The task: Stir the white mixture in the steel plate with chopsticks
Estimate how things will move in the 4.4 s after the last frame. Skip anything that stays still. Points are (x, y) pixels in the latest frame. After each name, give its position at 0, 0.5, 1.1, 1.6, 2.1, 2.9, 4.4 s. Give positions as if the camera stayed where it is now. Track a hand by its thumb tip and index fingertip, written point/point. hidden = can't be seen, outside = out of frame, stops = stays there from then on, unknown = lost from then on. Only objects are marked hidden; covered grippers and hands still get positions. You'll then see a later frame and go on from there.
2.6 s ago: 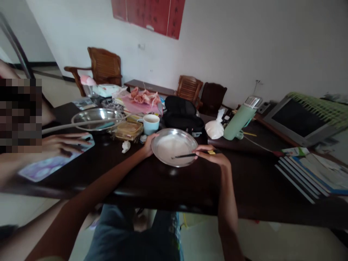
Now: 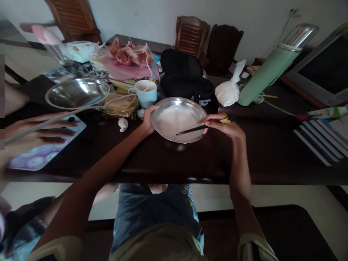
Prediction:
black chopsticks with yellow bands: (204, 127) (196, 122) (213, 120) (217, 123) (214, 128) (218, 121) (214, 128)

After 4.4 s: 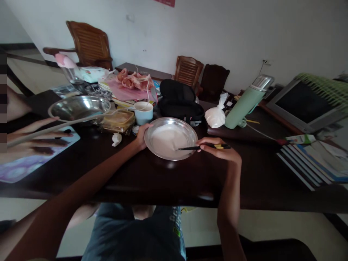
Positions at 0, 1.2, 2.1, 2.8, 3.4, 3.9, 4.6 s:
black chopsticks with yellow bands: (203, 147) (195, 137) (192, 137) (195, 144) (191, 139) (190, 138) (204, 143)
right hand: (196, 145)/(193, 147) (191, 139)/(189, 141) (190, 137)/(188, 139) (192, 143)/(189, 144) (189, 138)/(187, 140) (187, 139)/(184, 140) (198, 141)/(197, 144)

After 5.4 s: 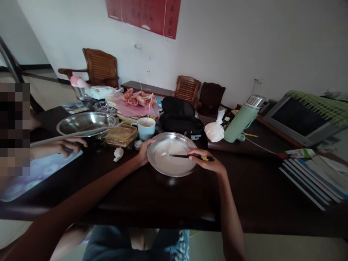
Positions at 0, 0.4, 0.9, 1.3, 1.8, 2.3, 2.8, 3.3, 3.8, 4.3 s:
black chopsticks with yellow bands: (191, 157) (195, 163) (200, 162) (205, 157) (205, 156) (204, 156) (199, 155) (192, 155) (189, 156) (194, 161)
right hand: (190, 158)/(187, 158) (195, 161)/(192, 163) (198, 160)/(195, 161) (200, 156)/(198, 158) (201, 155)/(199, 158) (198, 155)/(196, 157) (195, 153)/(192, 155) (188, 155)/(186, 156) (186, 157)/(184, 158) (192, 160)/(190, 163)

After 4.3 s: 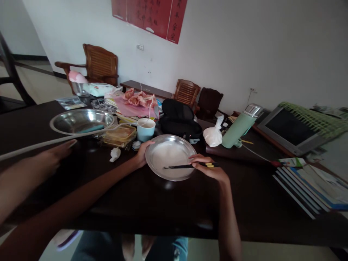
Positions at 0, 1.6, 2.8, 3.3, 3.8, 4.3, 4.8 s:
right hand: (191, 164)/(189, 167) (186, 161)/(182, 160) (190, 167)/(185, 166) (187, 163)/(184, 160) (190, 161)/(187, 160) (192, 161)/(189, 158) (186, 164)/(182, 161)

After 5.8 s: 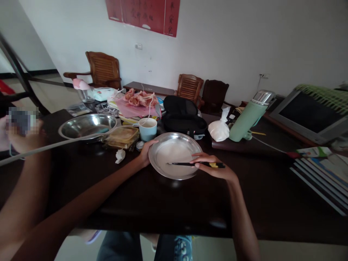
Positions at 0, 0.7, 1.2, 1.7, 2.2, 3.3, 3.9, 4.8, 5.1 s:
black chopsticks with yellow bands: (197, 165) (205, 157) (207, 155) (204, 156) (204, 155) (206, 165) (195, 159) (194, 160) (208, 165)
right hand: (193, 166)/(189, 166) (202, 156)/(201, 157) (203, 154)/(204, 157) (200, 153)/(203, 157) (200, 150)/(204, 158) (202, 162)/(203, 166) (196, 159)/(195, 160) (194, 160)/(193, 162) (203, 162)/(204, 166)

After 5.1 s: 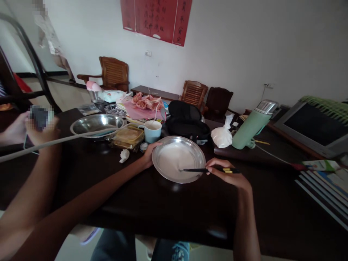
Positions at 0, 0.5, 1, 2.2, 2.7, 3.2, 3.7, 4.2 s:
black chopsticks with yellow bands: (210, 170) (206, 168) (210, 171) (198, 162) (196, 163) (196, 165) (193, 166) (199, 168)
right hand: (205, 167)/(205, 172) (201, 166)/(202, 170) (205, 167)/(205, 172) (196, 160)/(195, 163) (195, 162)/(193, 163) (197, 164)/(195, 166) (195, 164)/(194, 166) (199, 167)/(199, 169)

